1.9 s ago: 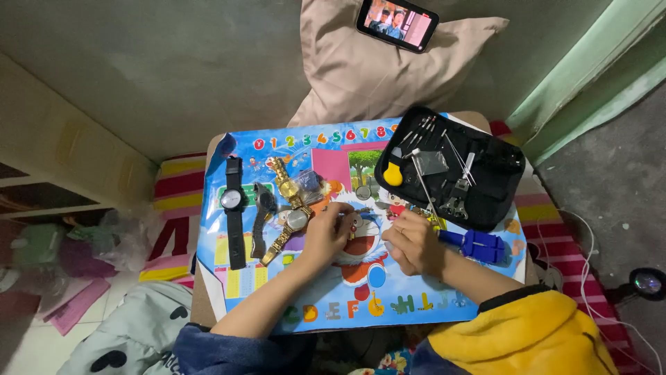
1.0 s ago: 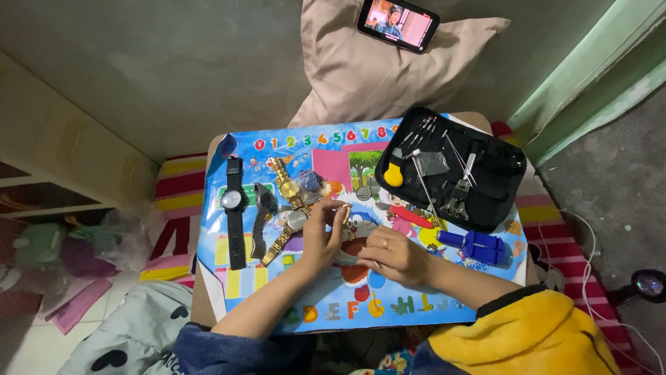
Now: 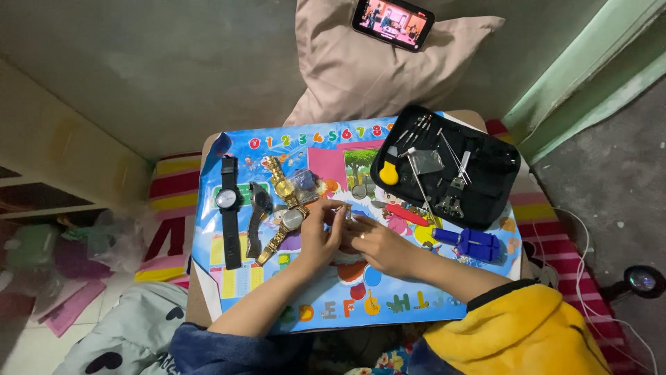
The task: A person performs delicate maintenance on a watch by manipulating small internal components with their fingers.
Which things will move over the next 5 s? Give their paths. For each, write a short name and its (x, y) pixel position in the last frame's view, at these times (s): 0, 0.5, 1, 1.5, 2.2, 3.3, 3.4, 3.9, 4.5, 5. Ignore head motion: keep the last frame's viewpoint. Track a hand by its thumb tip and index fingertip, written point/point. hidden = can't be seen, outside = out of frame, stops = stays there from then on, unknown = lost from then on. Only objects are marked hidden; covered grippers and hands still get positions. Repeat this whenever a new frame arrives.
small metal-band wristwatch: (347, 217) (349, 221) (358, 220) (362, 225) (363, 225) hidden hidden hidden hidden hidden
tiny clear plastic parts bag: hidden hidden (348, 255) (355, 238) (356, 237) (364, 228) (365, 229) (362, 229) stops
left hand: (348, 209)/(347, 203) (347, 209)/(346, 204) (351, 214)/(352, 209) (363, 231)/(361, 222) (363, 231)/(362, 223) (365, 230)/(361, 225) stops
right hand: (352, 247)/(347, 249) (356, 247)/(340, 246) (366, 266)/(352, 261) (363, 253)/(349, 246) (363, 255)/(349, 247) (370, 222)/(363, 222) (371, 222)/(364, 224) (367, 225)/(362, 226) stops

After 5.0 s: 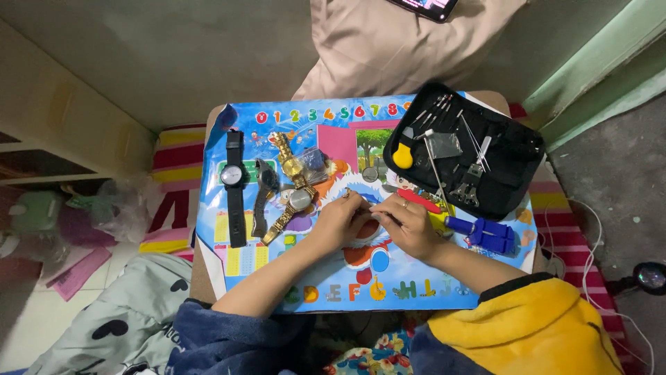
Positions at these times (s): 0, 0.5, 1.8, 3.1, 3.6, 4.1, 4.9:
left hand: (368, 215)/(367, 211) (366, 216)/(368, 212) (364, 217)/(363, 216) (368, 212)/(372, 212) (371, 211)/(370, 207) (373, 215)/(373, 199) (372, 221)/(375, 197)
right hand: (377, 212)/(370, 212) (369, 219)/(365, 218) (372, 211)/(365, 203) (372, 218)/(372, 220) (379, 209)/(374, 211) (383, 200)/(378, 202) (386, 199)/(382, 202)

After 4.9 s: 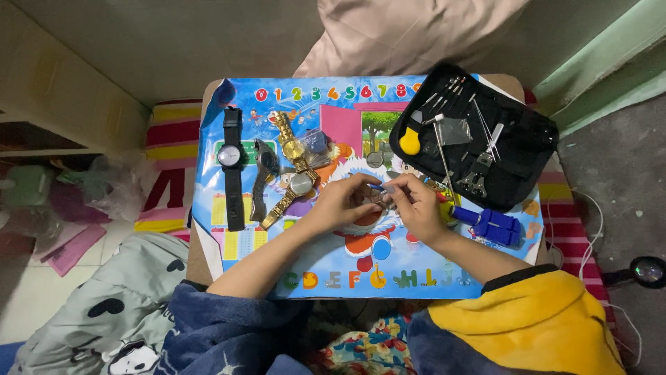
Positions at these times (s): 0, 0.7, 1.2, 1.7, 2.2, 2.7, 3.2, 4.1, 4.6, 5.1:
left hand: (375, 208)/(379, 183) (378, 200)/(377, 195) (375, 198)/(374, 195) (376, 196)/(374, 191) (368, 179)/(373, 181) (372, 189)/(376, 184) (373, 189)/(375, 184) (374, 191)/(377, 187) stops

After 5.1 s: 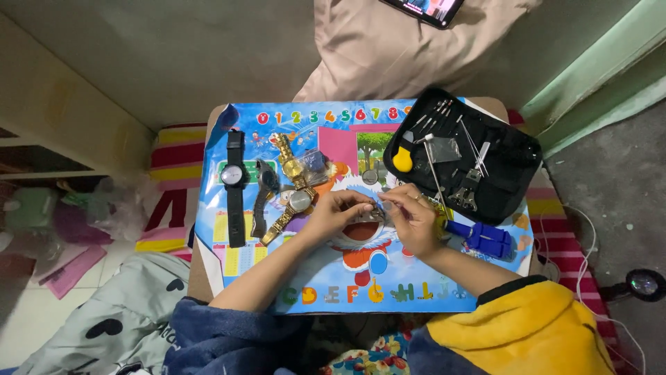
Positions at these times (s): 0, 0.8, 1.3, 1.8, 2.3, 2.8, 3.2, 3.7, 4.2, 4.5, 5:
tiny metal watch pin: hidden hidden hidden hidden hidden hidden hidden (382, 207) (389, 193) stops
left hand: (375, 207)/(376, 200) (377, 212)/(377, 196) (374, 208)/(378, 194) (370, 208)/(370, 207) (370, 209)/(371, 209) (368, 208)/(371, 203) (369, 211)/(369, 208) (370, 211)/(368, 210) (363, 203)/(361, 202) (359, 200)/(358, 199) (367, 204)/(364, 204)
right hand: (387, 200)/(379, 195) (381, 208)/(377, 204) (382, 203)/(378, 206) (380, 203)/(379, 207) (381, 203)/(380, 207) (383, 200)/(381, 206) (381, 202)/(379, 207) (381, 202)/(378, 208) (392, 193)/(390, 195) stops

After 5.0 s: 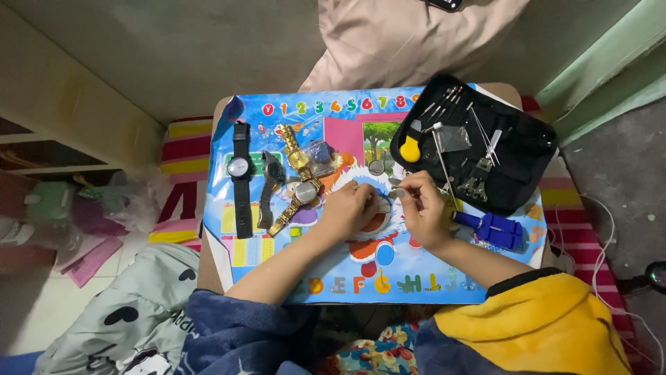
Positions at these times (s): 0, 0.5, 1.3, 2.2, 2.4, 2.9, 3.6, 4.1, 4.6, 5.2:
left hand: (372, 197)/(369, 197) (377, 201)/(375, 197) (387, 221)/(389, 215) (383, 213)/(382, 209) (382, 221)/(381, 212) (390, 238)/(386, 224) (385, 227)/(391, 223) (380, 225)/(386, 215) (381, 219)/(382, 214) (377, 215)/(387, 218)
right hand: (400, 187)/(399, 191) (401, 187)/(400, 191) (395, 190)/(398, 191) (395, 203)/(385, 197) (392, 209)/(383, 204) (391, 210)/(384, 207) (388, 209)/(383, 207) (392, 207)/(386, 204) (389, 208)/(384, 206) (386, 210)/(377, 207)

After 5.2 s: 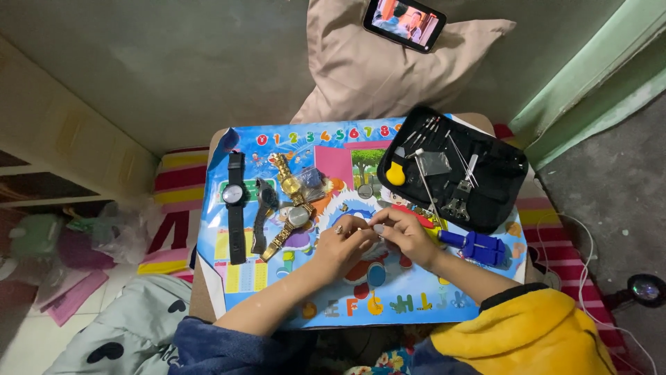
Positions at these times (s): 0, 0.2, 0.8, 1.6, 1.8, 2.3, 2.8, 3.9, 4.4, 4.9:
right hand: (378, 230)/(369, 227) (378, 229)/(370, 227) (375, 227)/(375, 225) (378, 225)/(376, 223) (378, 224)/(376, 224) (381, 224)/(379, 224) (381, 221)/(381, 218) (383, 223)/(380, 217) (394, 228)/(380, 217) (385, 226)/(378, 222)

